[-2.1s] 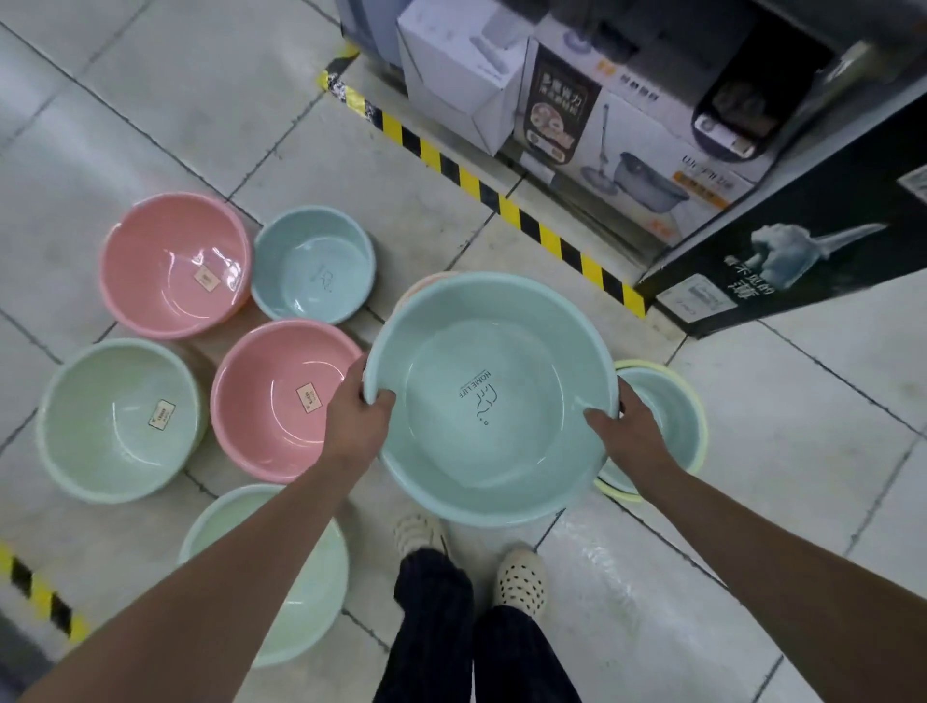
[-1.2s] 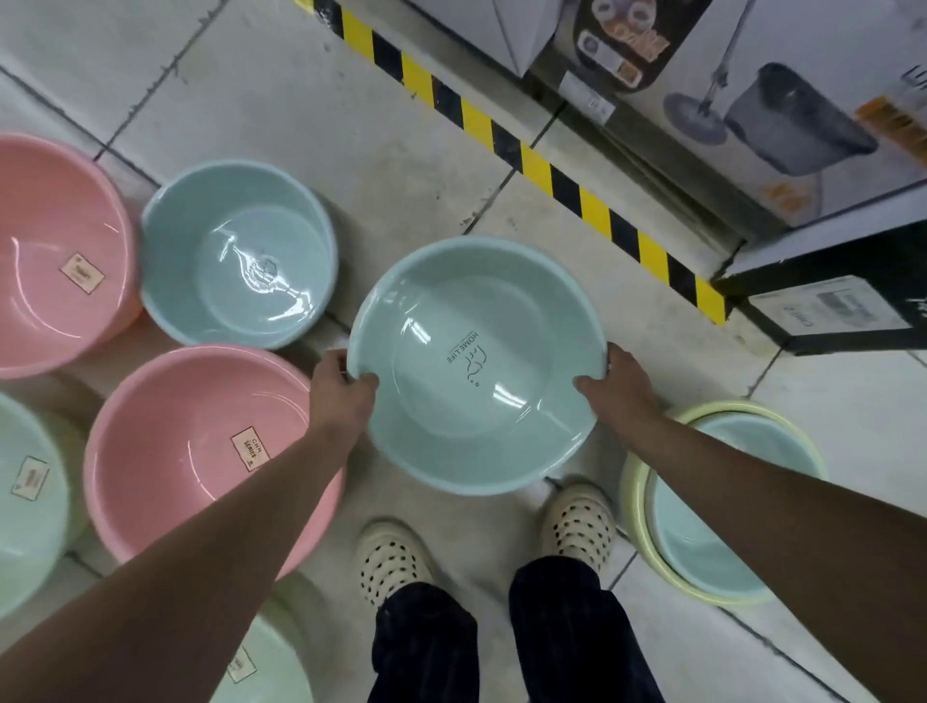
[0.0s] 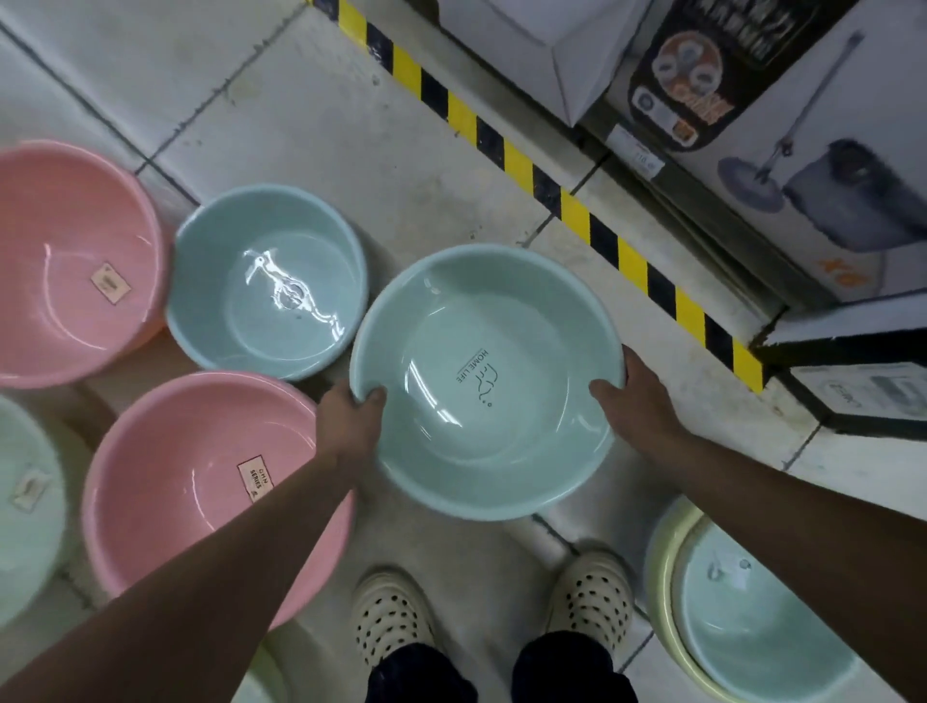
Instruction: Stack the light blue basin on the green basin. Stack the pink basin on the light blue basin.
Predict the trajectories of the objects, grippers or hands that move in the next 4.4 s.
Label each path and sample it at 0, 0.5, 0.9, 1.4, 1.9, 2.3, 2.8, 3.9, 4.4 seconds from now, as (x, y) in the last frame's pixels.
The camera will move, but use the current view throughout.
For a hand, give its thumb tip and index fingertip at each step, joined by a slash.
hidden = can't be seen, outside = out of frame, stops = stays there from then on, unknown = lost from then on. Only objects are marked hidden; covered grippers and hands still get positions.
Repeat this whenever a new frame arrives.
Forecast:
light blue basin with elephant print: (487, 381) (275, 263) (209, 247) (288, 282) (306, 270) (314, 244) (529, 350) (587, 401) (596, 401)
left hand: (379, 390)/(375, 383) (50, 317)/(49, 303) (37, 304)/(41, 284) (183, 321)/(188, 321) (202, 303)/(201, 289) (180, 269)/(177, 248) (381, 316)/(390, 305) (513, 376)/(512, 363) (309, 427)/(319, 414)
right hand: (594, 384)/(601, 348) (410, 195)/(400, 143) (304, 187)/(305, 156) (365, 239)/(365, 214) (383, 233)/(381, 210) (411, 204)/(411, 172) (670, 396)/(682, 362) (673, 438)/(686, 422) (473, 396)/(483, 369)

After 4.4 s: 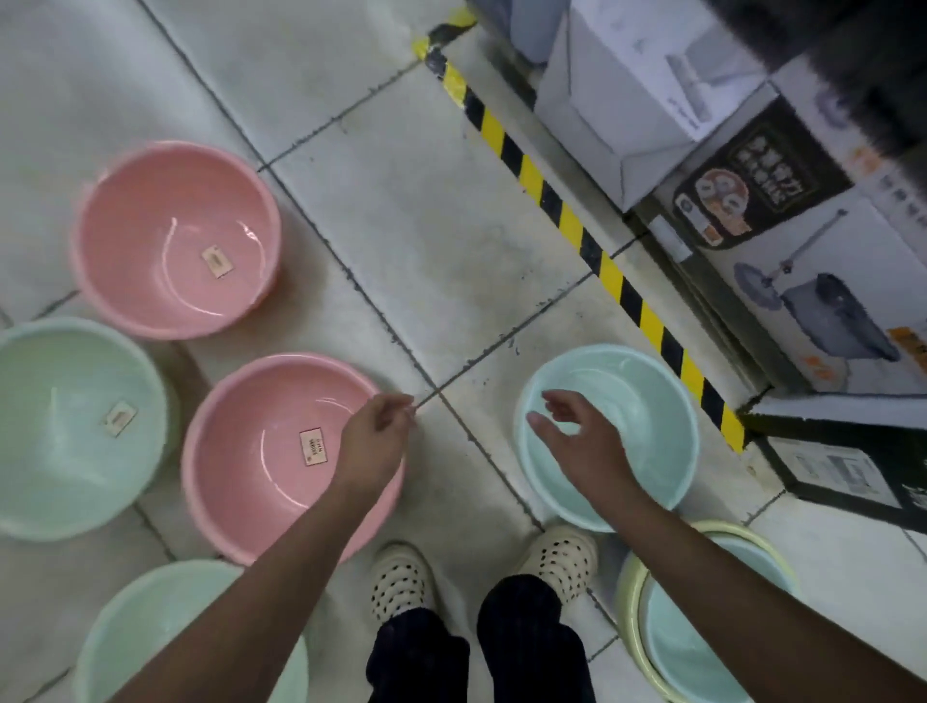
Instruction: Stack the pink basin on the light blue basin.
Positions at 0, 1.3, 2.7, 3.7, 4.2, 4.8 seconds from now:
large pink basin: (290, 458) (295, 457) outside outside outside outside
left hand: (405, 413)/(415, 405) (221, 535)/(217, 519) outside outside outside outside
right hand: (533, 414)/(539, 395) (380, 423)/(389, 398) (217, 604)/(219, 571) outside outside outside/(22, 344)

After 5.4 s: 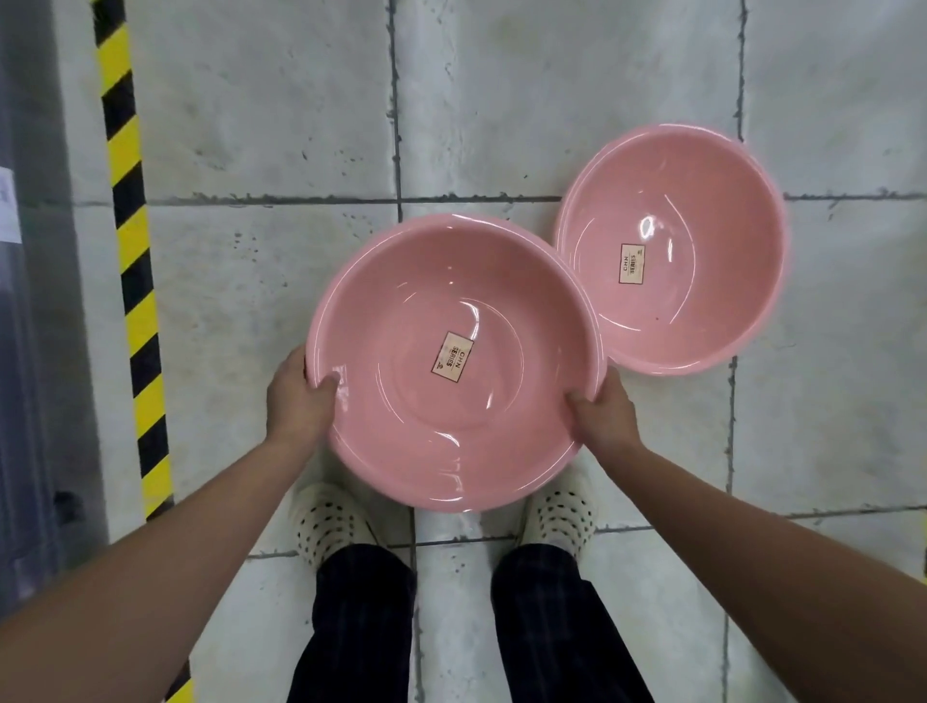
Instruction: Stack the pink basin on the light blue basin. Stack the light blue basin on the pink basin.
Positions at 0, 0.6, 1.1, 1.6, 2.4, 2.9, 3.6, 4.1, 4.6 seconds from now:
large pink basin: (455, 362) (441, 348) (485, 334) (769, 253) (702, 268) (697, 276) (740, 261) stops
left hand: (332, 375)/(328, 355) (335, 364)/(318, 339) (336, 302)/(337, 265) (644, 138)/(635, 105) (636, 185)/(634, 161) (641, 196)/(618, 175) outside outside (885, 633)/(898, 584)
right hand: (574, 387)/(591, 362) (547, 377)/(563, 365) (628, 375)/(640, 354) (891, 361)/(896, 363) (751, 354)/(759, 359) (749, 355)/(745, 371) outside outside outside

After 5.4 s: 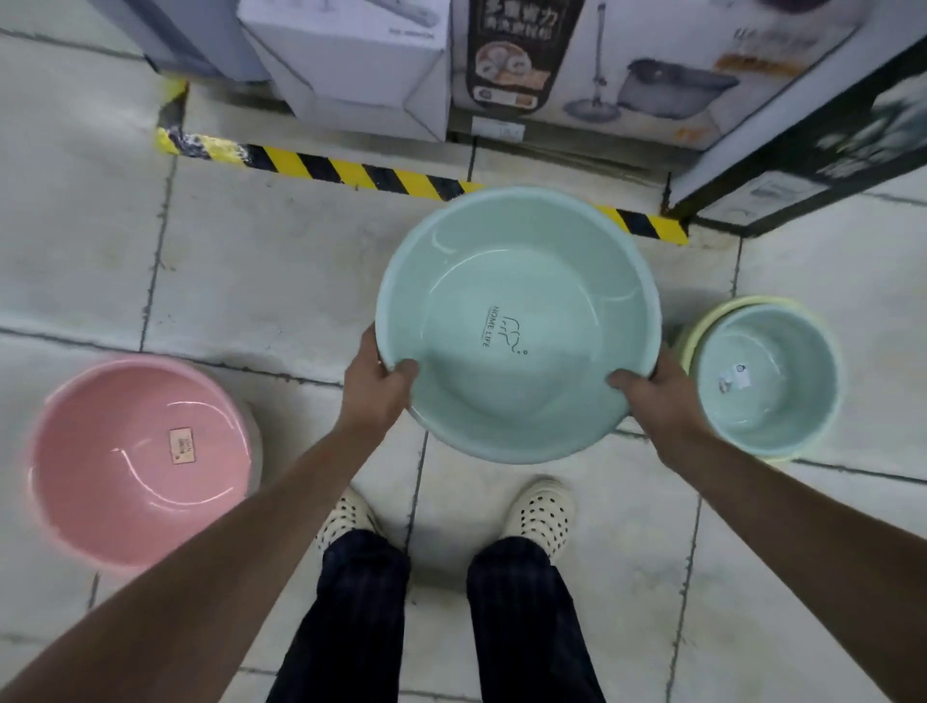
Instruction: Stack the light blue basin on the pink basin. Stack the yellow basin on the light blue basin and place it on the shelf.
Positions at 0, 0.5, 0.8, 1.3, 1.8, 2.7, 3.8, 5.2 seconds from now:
light blue basin with elephant print: (517, 325) (122, 390) (8, 485) (121, 476) (176, 453) (187, 445) (126, 471) (126, 471)
left hand: (411, 367)/(396, 324) outside outside (9, 619)/outside (76, 574)/(49, 564) (91, 557)/(58, 550) (382, 442)/(381, 421) (701, 368)/(685, 337)
right hand: (609, 377)/(620, 341) (143, 424)/(178, 327) outside (119, 465)/(109, 433) (182, 447)/(174, 417) (178, 431)/(188, 394) (661, 476)/(678, 448) (793, 430)/(817, 415)

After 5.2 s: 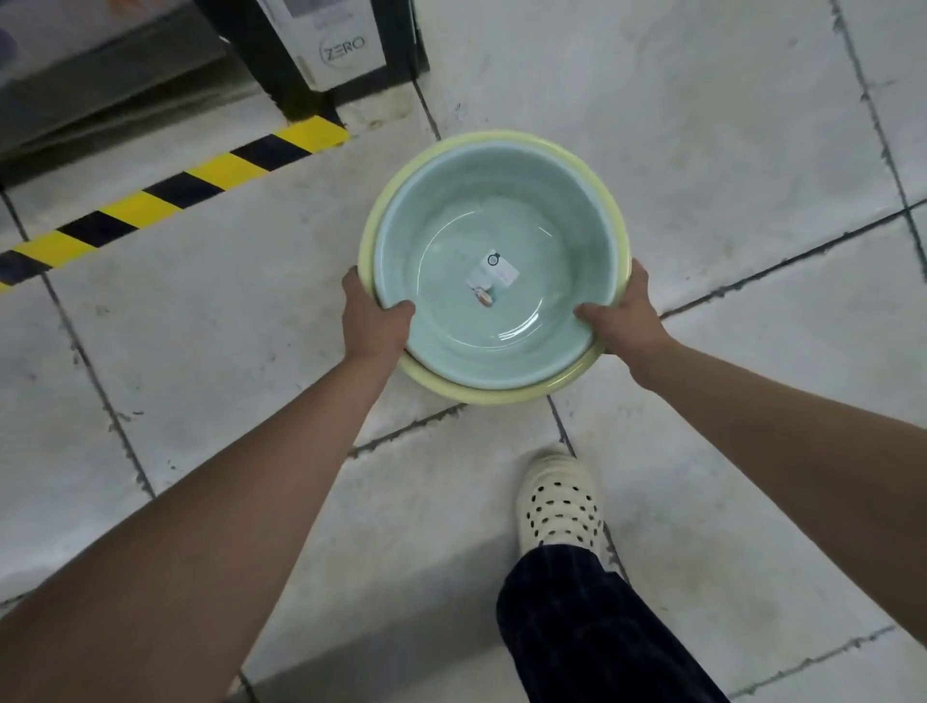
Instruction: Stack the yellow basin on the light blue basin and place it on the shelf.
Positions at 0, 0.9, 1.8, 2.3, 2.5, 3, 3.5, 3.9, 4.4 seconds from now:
yellow basin with light blue basin inside: (494, 267) outside hidden outside outside outside outside outside outside
left hand: (408, 305)/(371, 273) outside outside outside outside outside outside outside outside
right hand: (578, 311)/(612, 263) outside outside outside outside outside outside outside outside

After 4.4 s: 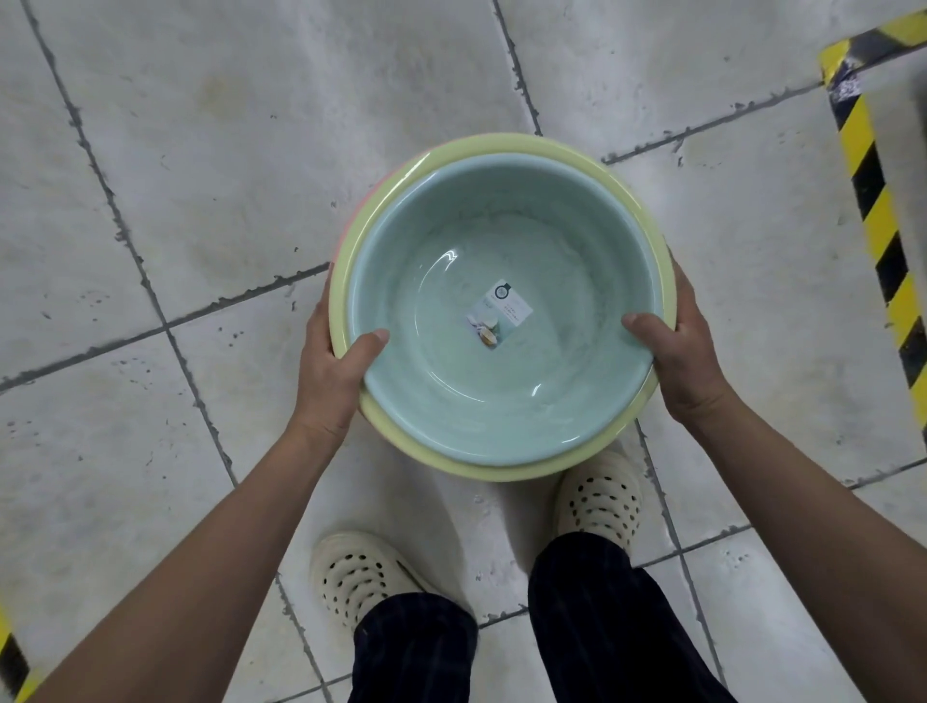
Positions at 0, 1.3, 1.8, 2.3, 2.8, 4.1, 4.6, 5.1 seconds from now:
large pink basin: (348, 239) hidden hidden hidden hidden outside outside outside
yellow basin with light blue basin inside: (501, 307) hidden hidden hidden hidden outside outside outside

